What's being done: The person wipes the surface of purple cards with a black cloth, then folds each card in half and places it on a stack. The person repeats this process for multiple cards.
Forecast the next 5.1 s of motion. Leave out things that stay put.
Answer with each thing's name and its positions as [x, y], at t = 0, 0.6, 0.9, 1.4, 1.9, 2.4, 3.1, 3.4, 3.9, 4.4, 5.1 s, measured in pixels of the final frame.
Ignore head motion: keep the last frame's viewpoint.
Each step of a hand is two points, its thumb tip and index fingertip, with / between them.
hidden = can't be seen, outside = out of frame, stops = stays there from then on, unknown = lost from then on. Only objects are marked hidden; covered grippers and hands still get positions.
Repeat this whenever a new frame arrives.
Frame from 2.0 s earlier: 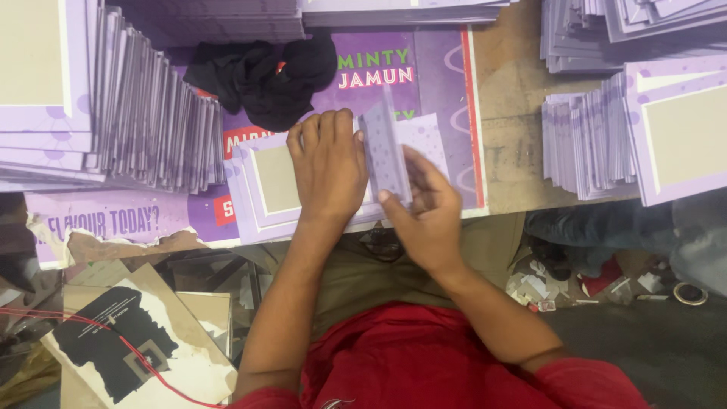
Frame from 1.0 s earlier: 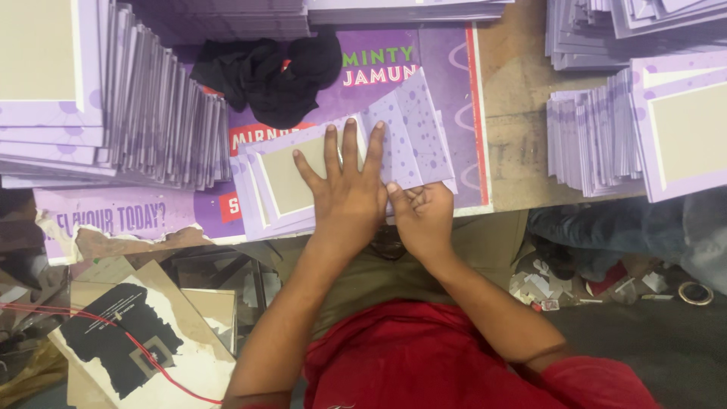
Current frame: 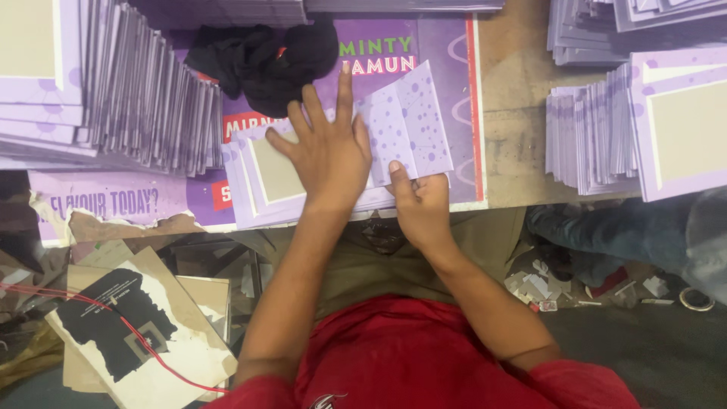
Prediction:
purple dotted card with grey panel: [350, 148] [397, 130] [393, 123] outside outside outside stops
purple dotted card with grey panel: hidden hidden hidden [311, 166] [311, 166] [318, 165] [328, 152] [330, 148] [335, 152] [344, 163] [336, 160]
left hand: [362, 123]/[344, 70] [330, 194]/[280, 160] [310, 169]/[271, 129] [275, 168]/[282, 135] [290, 168]/[300, 146] [403, 211]/[378, 115] [405, 197]/[391, 113] [405, 201]/[376, 114] [407, 204]/[380, 117] [410, 204]/[394, 127] [383, 159]/[366, 106]
right hand: [393, 166]/[387, 165] [446, 157]/[443, 135] [444, 166]/[444, 143] outside outside/[424, 6] [412, 147]/[425, 120] [408, 139]/[434, 97] [446, 125]/[427, 110] [437, 140]/[441, 117] [406, 113]/[427, 79] [411, 186]/[448, 123]

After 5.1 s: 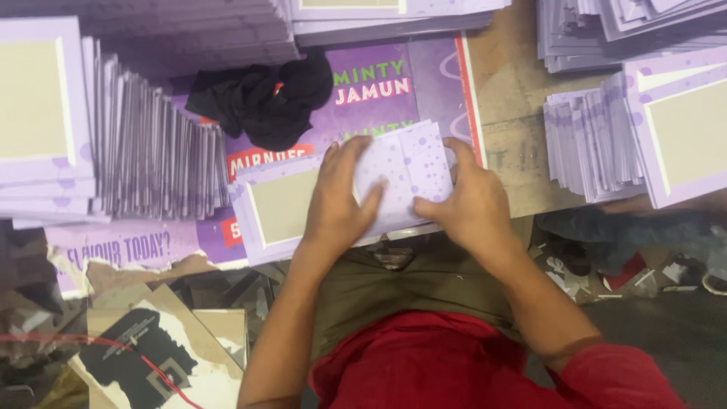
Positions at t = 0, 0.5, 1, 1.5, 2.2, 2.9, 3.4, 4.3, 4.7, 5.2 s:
left hand: [388, 181]/[367, 130] [353, 157]/[348, 130] [351, 156]/[349, 132] [349, 150]/[343, 112] [364, 218]/[350, 166] [361, 206]/[355, 159] [365, 215]/[348, 167] [342, 109]/[309, 63] [339, 121]/[314, 102] [283, 156]/[279, 144]
right hand: [417, 203]/[449, 138] [403, 137]/[424, 110] [393, 162]/[397, 135] [423, 184]/[409, 164] [422, 186]/[407, 167] [425, 186]/[410, 165] [422, 185]/[409, 158] [424, 184]/[411, 154] [373, 249]/[373, 175] [392, 185]/[381, 170]

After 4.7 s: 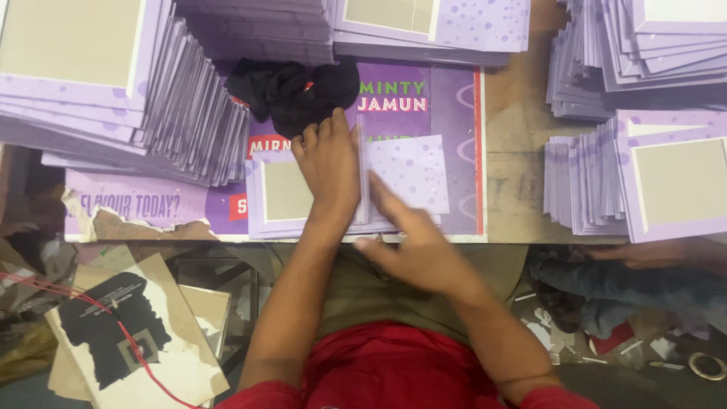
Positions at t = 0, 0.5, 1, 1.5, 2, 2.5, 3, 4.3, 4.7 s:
purple dotted card with grey panel: [346, 184] [350, 178] [374, 161] [374, 170] [363, 182] [359, 176] [335, 179] [341, 180] [377, 220]
black cloth: [293, 93] [293, 93] [293, 93] [293, 93] [293, 93] [301, 71] [430, 157] [246, 138] [255, 149]
left hand: [356, 130]/[338, 110] [304, 145]/[302, 135] [301, 174]/[253, 131] [281, 194]/[262, 182] [240, 180]/[258, 146] [319, 114]/[293, 61] [447, 202]/[446, 158] [247, 173]/[243, 149] unknown
right hand: [366, 241]/[378, 175] [393, 193]/[386, 179] [405, 188]/[404, 174] [438, 170]/[437, 144] [451, 194]/[442, 185] [442, 191]/[434, 185] [443, 193]/[427, 183] [457, 181]/[435, 180] [482, 199]/[474, 175]

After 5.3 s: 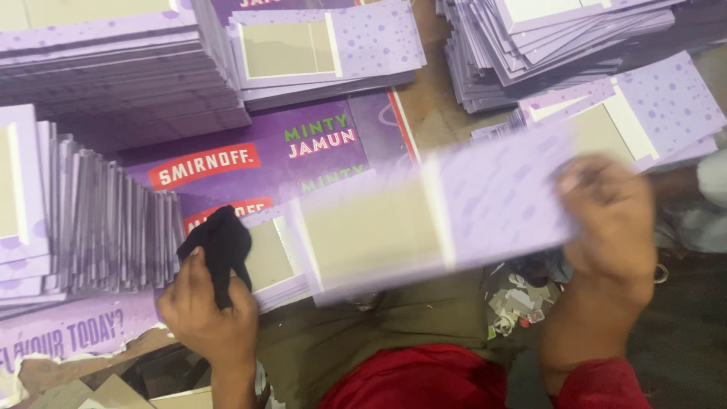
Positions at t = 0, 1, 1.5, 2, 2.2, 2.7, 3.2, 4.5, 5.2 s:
purple dotted card with grey panel: [434, 214] [331, 33] [336, 49] stops
purple dotted card with grey panel: [284, 244] [284, 244] [284, 244] [295, 242] [296, 242] [301, 245] [324, 244] [312, 243] [297, 243]
black cloth: [218, 250] [220, 246] [217, 244] [215, 245] [216, 245] [222, 245] [239, 248] [239, 239] [224, 177]
left hand: [227, 276]/[197, 252] [236, 273]/[209, 246] [246, 264]/[209, 245] [245, 261]/[206, 244] [246, 261]/[207, 244] [251, 264]/[213, 246] [267, 265]/[233, 249] [264, 269]/[242, 242] [340, 227]/[304, 180]
right hand: [551, 186]/[549, 179] [388, 16]/outside [364, 169]/[381, 150] [356, 188]/[372, 156] [349, 199]/[367, 156] [353, 222]/[372, 170] [366, 213]/[378, 177] [355, 223]/[381, 178] [344, 212]/[362, 179]

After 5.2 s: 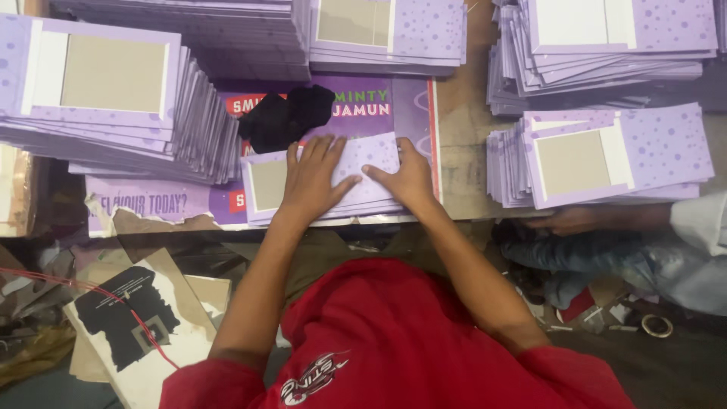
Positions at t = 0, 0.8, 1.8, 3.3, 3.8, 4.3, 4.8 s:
purple dotted card with grey panel: [324, 178] [329, 186] [329, 185] [340, 186] [350, 180] [349, 179] [349, 174]
left hand: [360, 179]/[341, 136] [366, 214]/[354, 157] [359, 218]/[357, 164] [341, 187]/[330, 157] [356, 179]/[339, 151] [355, 165]/[336, 154] [352, 143]/[339, 146]
right hand: [366, 170]/[388, 149] [367, 155]/[389, 137] [373, 154]/[398, 151] [385, 174]/[399, 157] [389, 178]/[402, 146] [392, 188]/[386, 162] [402, 183]/[398, 162]

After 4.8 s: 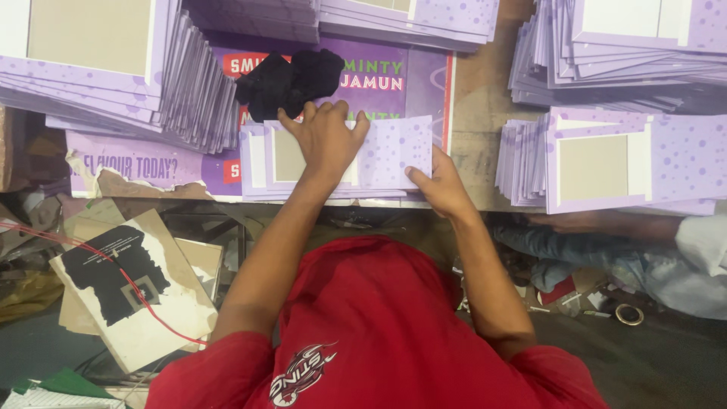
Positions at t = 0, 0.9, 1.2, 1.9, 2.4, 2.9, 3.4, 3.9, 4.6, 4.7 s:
purple dotted card with grey panel: [352, 155] [345, 166] [344, 162] [367, 176] [347, 161] [346, 161] [346, 164] [348, 174] [341, 151] [348, 157]
left hand: [359, 120]/[345, 121] [356, 177]/[336, 131] [352, 135]/[345, 106] [305, 182]/[301, 162] [300, 178]/[297, 160] [297, 177]/[295, 160] [298, 178]/[296, 158] [283, 169]/[280, 154] [318, 132]/[307, 110] [320, 134]/[313, 109]
right hand: [407, 171]/[406, 147] [401, 178]/[398, 153] [401, 176]/[397, 153] [358, 156]/[348, 134] [346, 177]/[353, 148] [338, 153]/[351, 145] [342, 146]/[359, 139] [380, 157]/[383, 148] [364, 162]/[363, 154] [377, 158]/[363, 152]

